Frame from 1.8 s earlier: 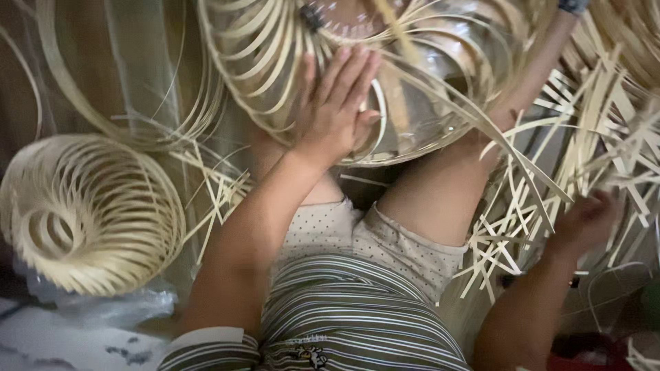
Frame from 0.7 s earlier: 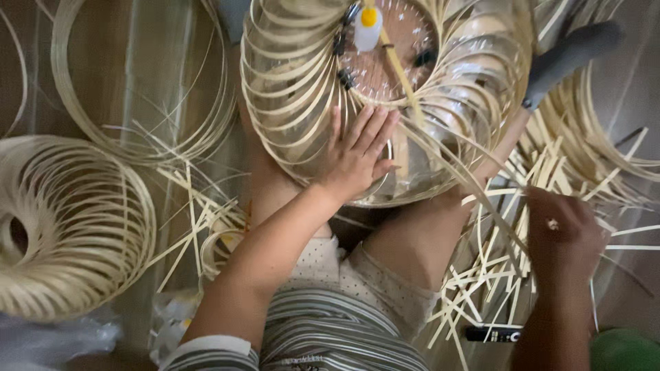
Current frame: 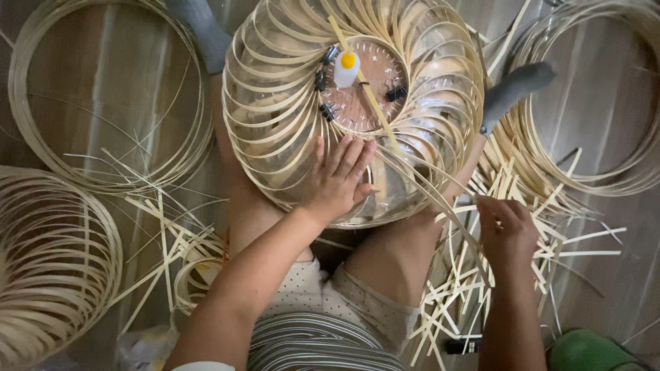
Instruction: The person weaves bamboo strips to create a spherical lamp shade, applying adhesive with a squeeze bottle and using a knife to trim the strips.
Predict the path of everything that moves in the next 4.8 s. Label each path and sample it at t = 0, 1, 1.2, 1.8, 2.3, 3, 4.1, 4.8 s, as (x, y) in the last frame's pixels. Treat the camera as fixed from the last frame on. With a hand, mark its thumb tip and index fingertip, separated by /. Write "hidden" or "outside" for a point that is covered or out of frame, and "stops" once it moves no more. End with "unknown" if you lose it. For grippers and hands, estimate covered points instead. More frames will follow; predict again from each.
glue squeeze bottle with yellow cap: (346, 68) (346, 68) (346, 68) (346, 68) (346, 68) (346, 68) (410, 107) (396, 177)
long flat bamboo strip: (438, 173) (419, 172) (418, 173) (398, 166) (393, 167) (394, 171) hidden hidden
left hand: (377, 187)/(371, 145) (377, 190)/(372, 147) (377, 190)/(373, 147) (379, 188)/(375, 147) (378, 191)/(376, 149) (380, 193)/(376, 151) (388, 198)/(387, 153) (396, 185)/(384, 144)
right hand: (483, 204)/(482, 197) (457, 190)/(455, 182) (454, 192)/(451, 184) (419, 168)/(416, 162) (419, 171)/(418, 165) (419, 169)/(420, 164) (394, 103)/(408, 90) (395, 180)/(416, 163)

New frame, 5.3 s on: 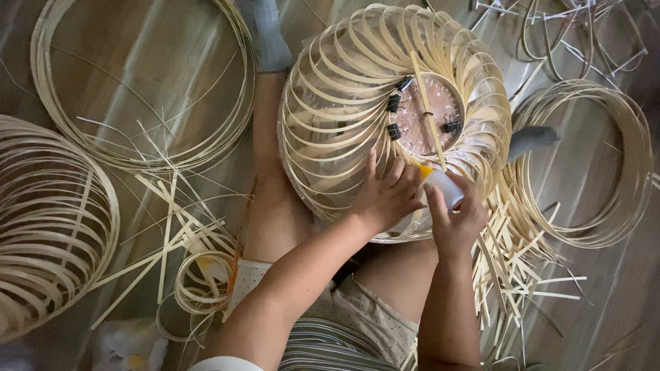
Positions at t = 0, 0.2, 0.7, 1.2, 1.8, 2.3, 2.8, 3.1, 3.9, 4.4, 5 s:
glue squeeze bottle with yellow cap: (441, 187) (444, 185) (449, 186) (454, 188) (457, 188) (475, 179) (452, 93) (445, 101) stops
black binder clip: (452, 127) (452, 127) (452, 127) (452, 127) (452, 127) (452, 127) (452, 127) (452, 127) (425, 151) (405, 151) (405, 149)
right hand: (429, 186)/(451, 177) (430, 183)/(452, 175) (438, 186)/(456, 177) (442, 185)/(462, 178) (446, 184)/(462, 177) (471, 180)/(480, 168) (436, 97)/(459, 82) (455, 120)/(479, 96) (429, 161)/(442, 143) (415, 161)/(420, 156) (414, 156)/(419, 144)

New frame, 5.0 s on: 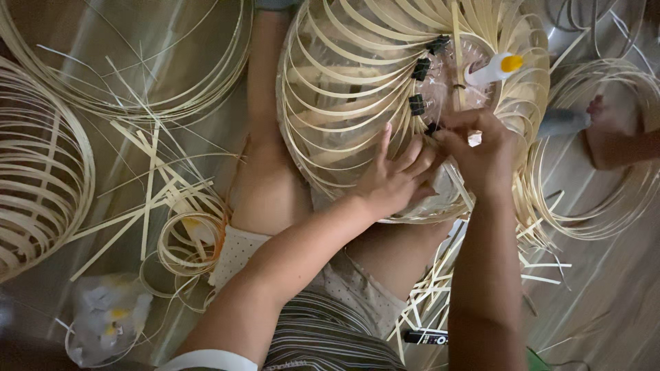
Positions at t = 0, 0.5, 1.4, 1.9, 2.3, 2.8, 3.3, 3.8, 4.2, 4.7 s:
woven bamboo lamp shade on mold: (412, 91) (412, 91) (421, 122) (397, 156) stops
knife with wooden handle: hidden hidden hidden hidden hidden (531, 325) (421, 278) (420, 271) (394, 233) (355, 241)
long flat bamboo strip: hidden (459, 182) (471, 175) stops
left hand: (432, 193)/(436, 159) (431, 192)/(445, 151) (406, 204)/(408, 160) (347, 229)/(344, 202) (308, 194)/(299, 180) (312, 189)/(311, 180) (308, 197)/(311, 186) (313, 195)/(316, 181) (327, 208)/(309, 174) (385, 241)/(393, 231)
right hand: (443, 135)/(451, 121) (473, 198)/(486, 186) (392, 235)/(395, 218) (458, 250)/(463, 243) (409, 282)/(417, 282) (512, 324)/(519, 315) (387, 262)/(404, 253) (387, 251)/(403, 245) (364, 228)/(383, 213) (481, 238)/(517, 230)

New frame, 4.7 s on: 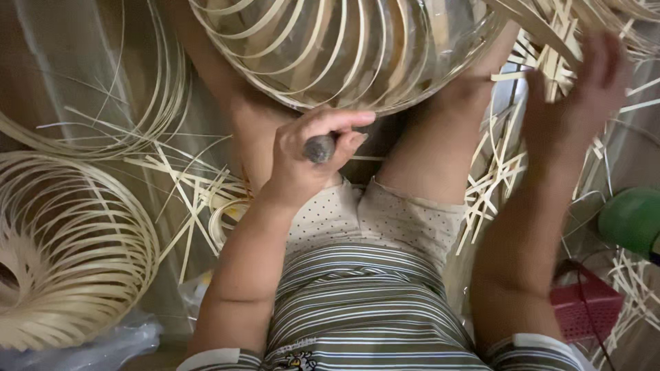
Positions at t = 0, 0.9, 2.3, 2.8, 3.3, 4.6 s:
knife with wooden handle: (320, 147) (323, 148) (305, 130) (388, 170) (370, 142) (350, 166)
long flat bamboo strip: (536, 29) (493, 41) (421, 46) (413, 44) (404, 43) (411, 49)
left hand: (362, 134)/(362, 117) (363, 134)/(365, 113) (344, 105)/(340, 88) (430, 175)/(436, 153) (409, 138)/(420, 109) (387, 158)/(384, 140)
right hand: (530, 85)/(581, 48) (522, 120)/(539, 86) (373, 110)/(378, 102) (362, 114)/(372, 98) (374, 131)/(376, 111) (505, 119)/(520, 92)

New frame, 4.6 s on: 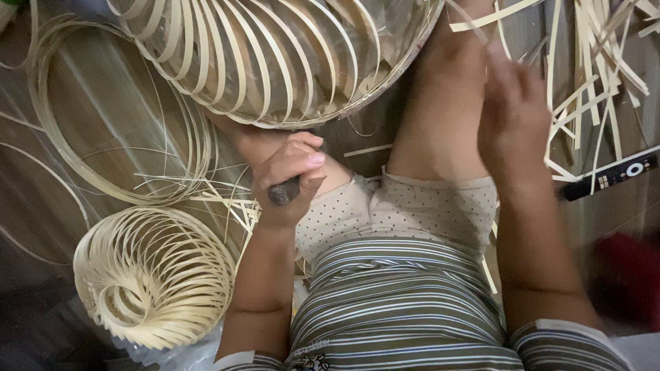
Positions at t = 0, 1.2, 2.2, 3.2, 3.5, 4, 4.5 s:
knife with wooden handle: (287, 189) (275, 167) (357, 198) (353, 167) (352, 166) (320, 173) (286, 170)
left hand: (323, 172)/(317, 157) (301, 143)/(294, 129) (389, 182)/(388, 166) (365, 176)/(360, 176) (367, 190)/(357, 175) (354, 164)/(353, 149) (303, 153)/(292, 134)
right hand: (495, 83)/(497, 52) (371, 100)/(384, 94) (372, 101)/(383, 93) (471, 94)/(475, 87) (475, 95)/(478, 90) (479, 68)/(481, 70) (505, 27)/(502, 29)

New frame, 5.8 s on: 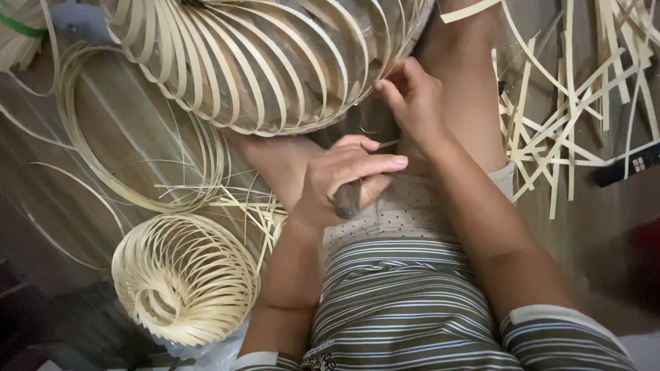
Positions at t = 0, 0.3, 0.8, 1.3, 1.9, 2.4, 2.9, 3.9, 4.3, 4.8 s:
woven bamboo lamp shade on mold: (266, 41) (266, 41) (266, 41) (266, 41) (266, 41) (266, 41) (251, 20) outside outside outside
knife with wooden handle: (349, 191) (313, 185) (382, 170) (469, 112) (410, 128) (509, 132) (545, 119) (536, 150) stops
left hand: (389, 178)/(392, 164) (339, 154)/(335, 137) (429, 150)/(426, 124) (358, 143)/(353, 111) (349, 149)/(356, 111) (345, 157)/(348, 115) (353, 143)/(360, 110) (373, 133)/(375, 97) (408, 101)/(412, 56) (398, 116)/(389, 70)
right hand: (381, 81)/(385, 70) (381, 80)/(385, 69) (365, 132)/(372, 106) (423, 115)/(429, 98) (383, 131)/(388, 113) (503, 157)/(491, 126) (527, 126)/(547, 122) (455, 66)/(452, 54) (437, 0)/outside (454, 8)/outside

